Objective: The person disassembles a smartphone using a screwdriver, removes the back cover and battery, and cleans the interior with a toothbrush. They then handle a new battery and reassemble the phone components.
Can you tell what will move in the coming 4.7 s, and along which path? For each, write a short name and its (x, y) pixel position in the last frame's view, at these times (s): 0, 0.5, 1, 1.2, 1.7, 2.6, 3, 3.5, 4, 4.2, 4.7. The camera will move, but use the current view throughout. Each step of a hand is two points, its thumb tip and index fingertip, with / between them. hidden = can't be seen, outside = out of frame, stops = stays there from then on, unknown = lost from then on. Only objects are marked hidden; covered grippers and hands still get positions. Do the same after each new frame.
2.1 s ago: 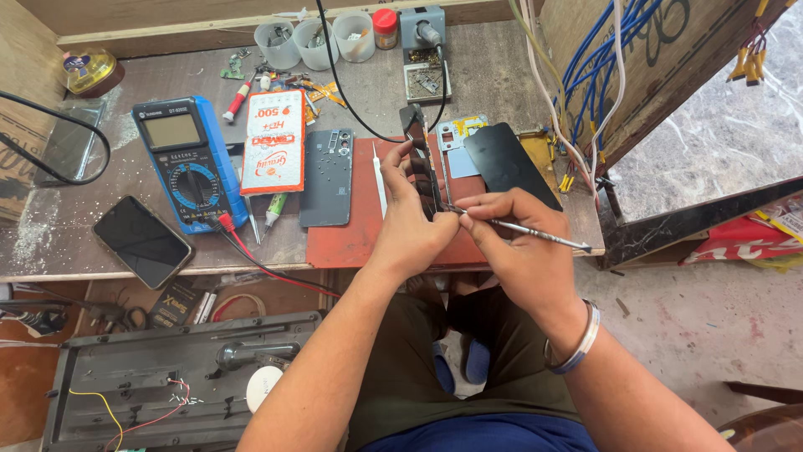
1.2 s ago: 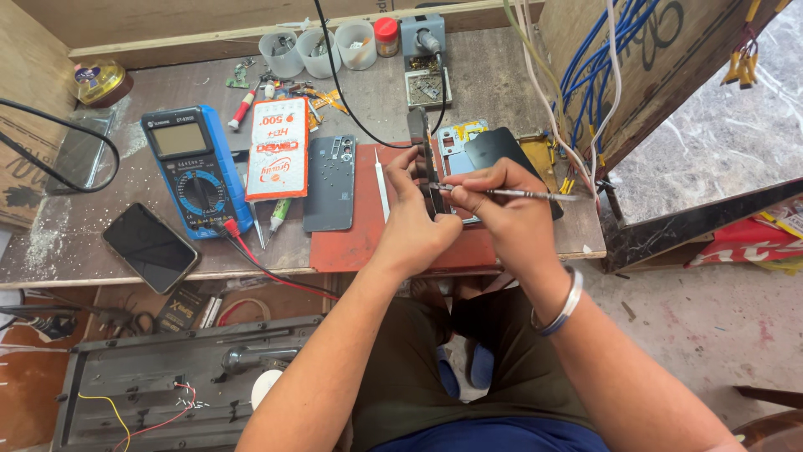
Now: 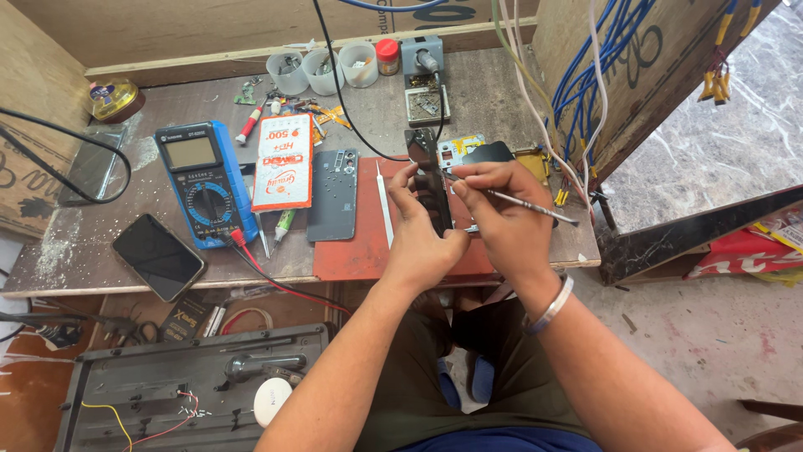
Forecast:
opened smartphone with loose black screen: (429, 181) (418, 181) (428, 185) (438, 187) (432, 181) (424, 190) (436, 194) (422, 197) (425, 197) (429, 196) (428, 191)
slim metal pry tool: (512, 200) (574, 164) (537, 176) (512, 145) (483, 93) (543, 197) (526, 268) (516, 225) (505, 218) (515, 206) (508, 210)
left hand: (454, 228)/(410, 163) (446, 223)/(396, 164) (450, 223)/(404, 173) (447, 224)/(414, 174) (459, 203)/(406, 147) (446, 227)/(405, 161) (435, 229)/(385, 172) (428, 237)/(377, 182) (406, 242)/(360, 191) (398, 251)/(354, 201) (435, 249)/(365, 177)
right hand: (458, 187)/(473, 184) (512, 163)/(537, 149) (467, 185)/(488, 177) (451, 161)/(467, 152) (433, 138)/(452, 126) (503, 198)/(518, 187) (487, 258)/(494, 249) (465, 219)/(490, 190) (452, 197)/(476, 183) (464, 192)/(489, 177) (457, 187)/(480, 172)

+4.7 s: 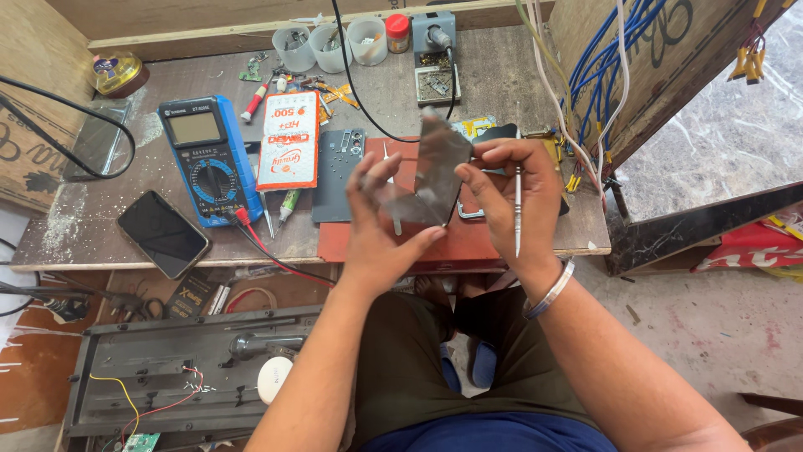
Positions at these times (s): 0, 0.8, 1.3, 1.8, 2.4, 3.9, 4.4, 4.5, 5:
opened smartphone with loose black screen: (437, 173) (428, 163) (413, 159) (401, 165) (416, 175) (398, 182) (405, 181) stops
slim metal pry tool: (518, 195) (496, 149) (494, 218) (489, 228) (487, 227) (465, 235) (467, 237) (471, 236) (482, 226)
left hand: (441, 233)/(372, 158) (445, 226)/(377, 139) (437, 214)/(380, 138) (434, 230)/(404, 143) (427, 235)/(426, 163) (375, 184)/(424, 166) (388, 193)/(421, 164) (392, 194)/(423, 160) (419, 213)/(408, 159)
right hand: (466, 171)/(491, 155) (440, 141)/(462, 127) (447, 221)/(464, 212) (443, 240)/(459, 215) (435, 247)/(459, 211) (410, 255)/(452, 215) (412, 259)/(451, 219) (418, 256)/(453, 217) (436, 260)/(464, 211)

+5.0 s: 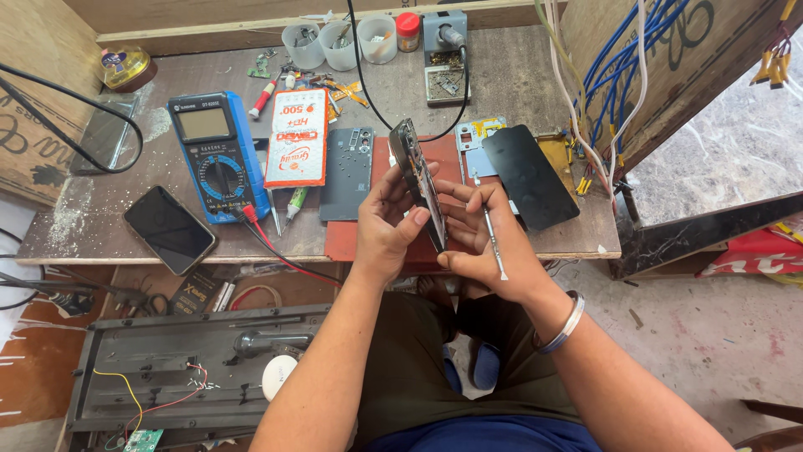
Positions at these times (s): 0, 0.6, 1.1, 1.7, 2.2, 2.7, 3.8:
opened smartphone with loose black screen: (419, 183) (418, 186) (427, 174) (448, 179) (454, 186) (443, 177) (417, 191)
slim metal pry tool: (491, 227) (489, 231) (501, 221) (515, 161) (556, 144) (510, 136) (530, 243)
left hand: (427, 213)/(417, 159) (423, 209)/(410, 161) (445, 220)/(394, 148) (451, 233)/(423, 158) (424, 241)/(385, 177) (420, 189)/(396, 159) (398, 213)/(437, 171)
right hand: (444, 261)/(473, 212) (444, 262)/(471, 214) (452, 244)/(479, 205) (463, 210)/(492, 149) (511, 163)/(531, 125) (456, 129)/(481, 112) (480, 229)/(509, 226)

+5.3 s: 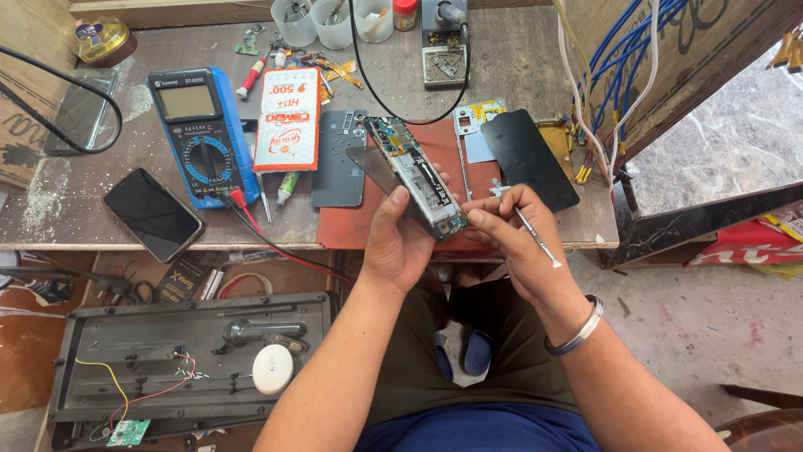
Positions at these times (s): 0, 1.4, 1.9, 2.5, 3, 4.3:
opened smartphone with loose black screen: (413, 176) (416, 160) (416, 156) stops
slim metal pry tool: (527, 226) (535, 246) (537, 228) (525, 232) (536, 180) (515, 233)
left hand: (398, 191)/(422, 165) (444, 181)/(387, 165) (444, 178)/(391, 163) stops
right hand: (479, 216)/(504, 213) (483, 216)/(489, 209) (478, 212)/(482, 204) (472, 207)/(480, 204) (473, 193)/(479, 187) (471, 204)/(479, 197)

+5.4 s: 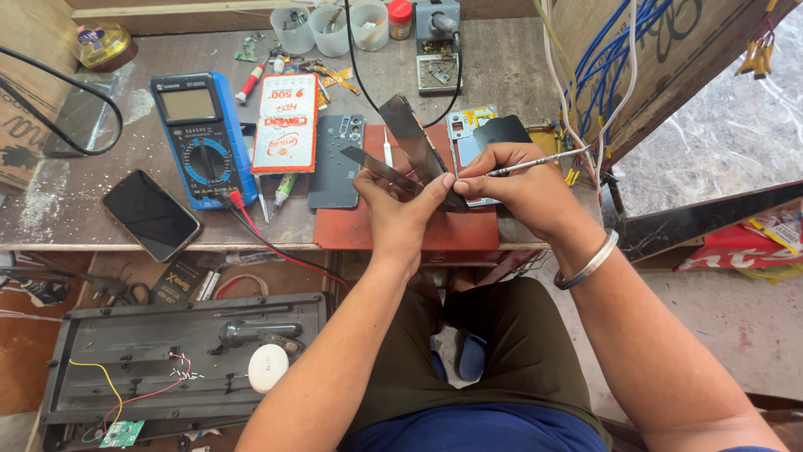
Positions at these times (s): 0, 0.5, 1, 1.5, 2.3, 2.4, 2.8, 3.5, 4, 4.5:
opened smartphone with loose black screen: (415, 153) (410, 156) (411, 153) (411, 153) (409, 158) (406, 159) (409, 155) (405, 167) (419, 167) (447, 153)
slim metal pry tool: (522, 166) (522, 208) (525, 225) (512, 236) (524, 200) (522, 193) (513, 227) (513, 158) (470, 152) hidden
left hand: (446, 178)/(391, 162) (435, 182)/(389, 164) (440, 175)/(391, 159) (446, 174)/(388, 166) (442, 184)/(392, 159) (438, 186)/(394, 158) (441, 181)/(391, 144) (425, 175)/(385, 144) (431, 192)/(381, 137) (453, 199)/(407, 117)
right hand: (460, 185)/(464, 178) (462, 199)/(468, 193) (471, 204)/(483, 201) (470, 205)/(484, 208) (463, 208)/(474, 206) (457, 208)/(471, 204) (456, 214)/(471, 211) (491, 192)/(518, 215) (475, 164)/(493, 148) (457, 193)/(474, 152)

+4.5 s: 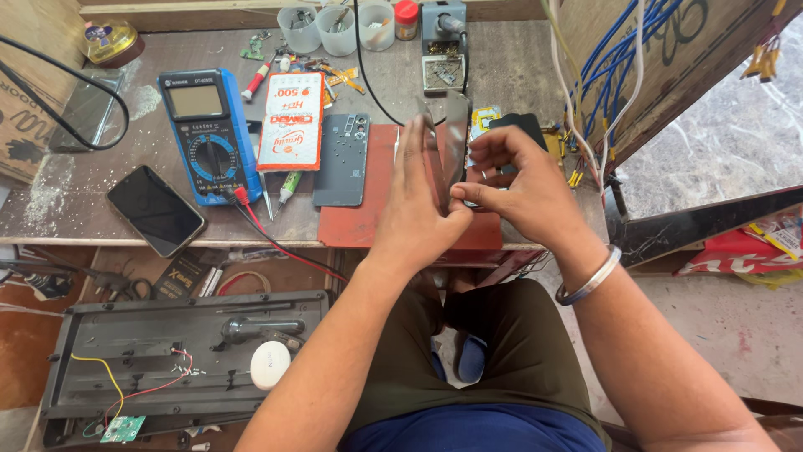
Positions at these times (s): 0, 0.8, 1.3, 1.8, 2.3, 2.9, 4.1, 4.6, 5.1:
opened smartphone with loose black screen: (452, 153) (455, 150) (448, 153) (444, 146) (431, 149) (438, 162) (434, 167) (453, 162) (405, 167)
left hand: (456, 199)/(412, 116) (437, 205)/(442, 147) (430, 189)/(431, 135) (428, 178)/(427, 131) (417, 179)/(409, 122) (419, 191)/(422, 131) (434, 178)/(426, 140) (426, 169)/(433, 140) (378, 174)/(387, 153)
right hand: (461, 193)/(478, 153) (444, 197)/(451, 139) (446, 189)/(453, 128) (450, 171)/(454, 127) (424, 173)/(445, 124) (429, 190)/(447, 139) (434, 208)/(443, 147) (453, 189)/(441, 158) (483, 194)/(471, 186)

